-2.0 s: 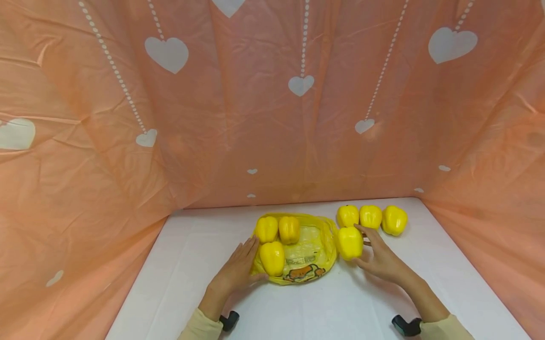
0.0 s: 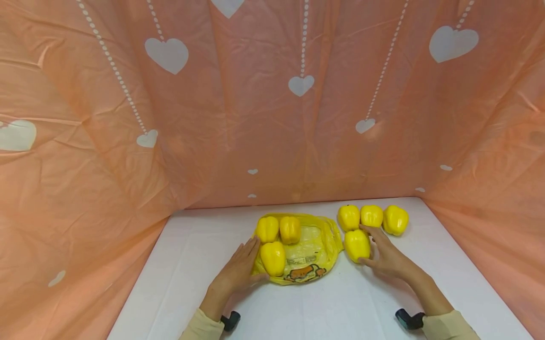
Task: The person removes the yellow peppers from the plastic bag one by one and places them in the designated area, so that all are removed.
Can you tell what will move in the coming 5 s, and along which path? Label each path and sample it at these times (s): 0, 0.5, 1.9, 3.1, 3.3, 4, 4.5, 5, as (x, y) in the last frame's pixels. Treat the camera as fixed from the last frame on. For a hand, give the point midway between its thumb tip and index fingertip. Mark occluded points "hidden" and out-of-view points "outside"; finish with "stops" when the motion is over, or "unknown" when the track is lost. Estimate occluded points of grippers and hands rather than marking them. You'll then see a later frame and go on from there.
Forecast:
yellow bell pepper: (290, 230) (290, 230) (290, 230) (289, 230) (290, 230) (291, 230) (295, 229) (303, 228)
right hand: (355, 243) (347, 236) (304, 230) (288, 228) (288, 228) (289, 229) (295, 228) (303, 229)

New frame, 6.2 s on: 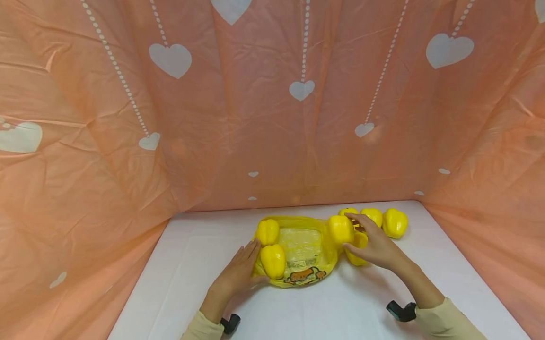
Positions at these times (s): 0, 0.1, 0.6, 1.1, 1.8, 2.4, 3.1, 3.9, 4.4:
yellow bell pepper: (341, 230) (345, 230) (362, 230) (375, 233) (384, 239) (383, 245) stops
right hand: (341, 231) (345, 230) (364, 231) (377, 233) (386, 240) (383, 246) (381, 246) (373, 239) (347, 240)

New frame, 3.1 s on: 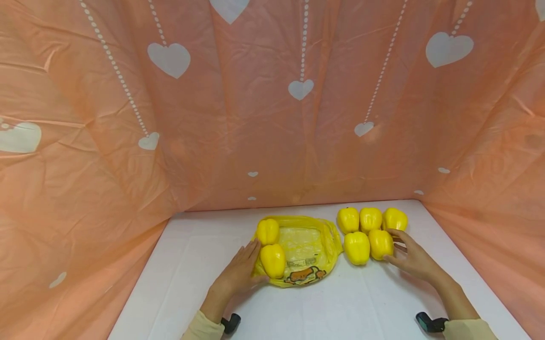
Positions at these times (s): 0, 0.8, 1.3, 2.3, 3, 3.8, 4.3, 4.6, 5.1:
yellow bell pepper: (273, 261) (273, 261) (273, 261) (273, 261) (273, 261) (273, 260) (277, 259) (282, 256) (293, 251)
right hand: (381, 246) (373, 238) (347, 239) (292, 256) (277, 258) (274, 260) (277, 259) (283, 255) (294, 251)

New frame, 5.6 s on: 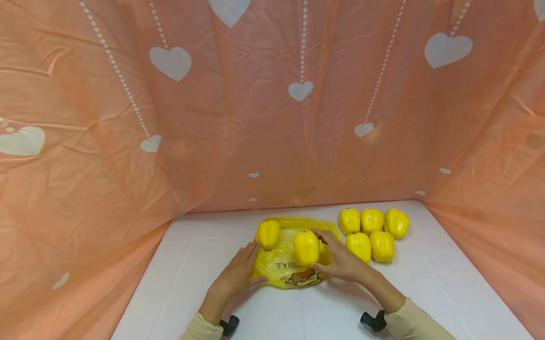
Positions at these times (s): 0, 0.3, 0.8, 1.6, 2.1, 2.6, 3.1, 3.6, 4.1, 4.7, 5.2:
yellow bell pepper: (307, 248) (317, 245) (339, 237) (372, 229) (389, 229) (404, 232) (409, 240) (409, 244) stops
right hand: (307, 248) (319, 245) (343, 239) (374, 232) (390, 230) (407, 233) (412, 239) (411, 244) (410, 247) (408, 241) (394, 231)

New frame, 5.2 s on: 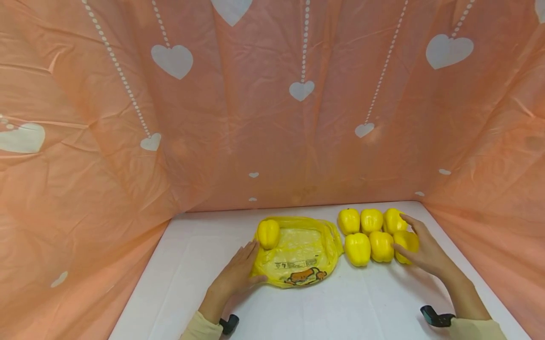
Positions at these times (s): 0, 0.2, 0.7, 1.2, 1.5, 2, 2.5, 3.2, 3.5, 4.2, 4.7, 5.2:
yellow bell pepper: (268, 234) (268, 234) (268, 234) (268, 234) (268, 234) (268, 234) (268, 234) (267, 234) (268, 233) (269, 232) (278, 231) (293, 233)
right hand: (393, 232) (385, 229) (359, 229) (331, 230) (315, 232) (297, 235) (281, 236) (268, 233) (266, 233) (266, 232) (277, 231) (292, 233)

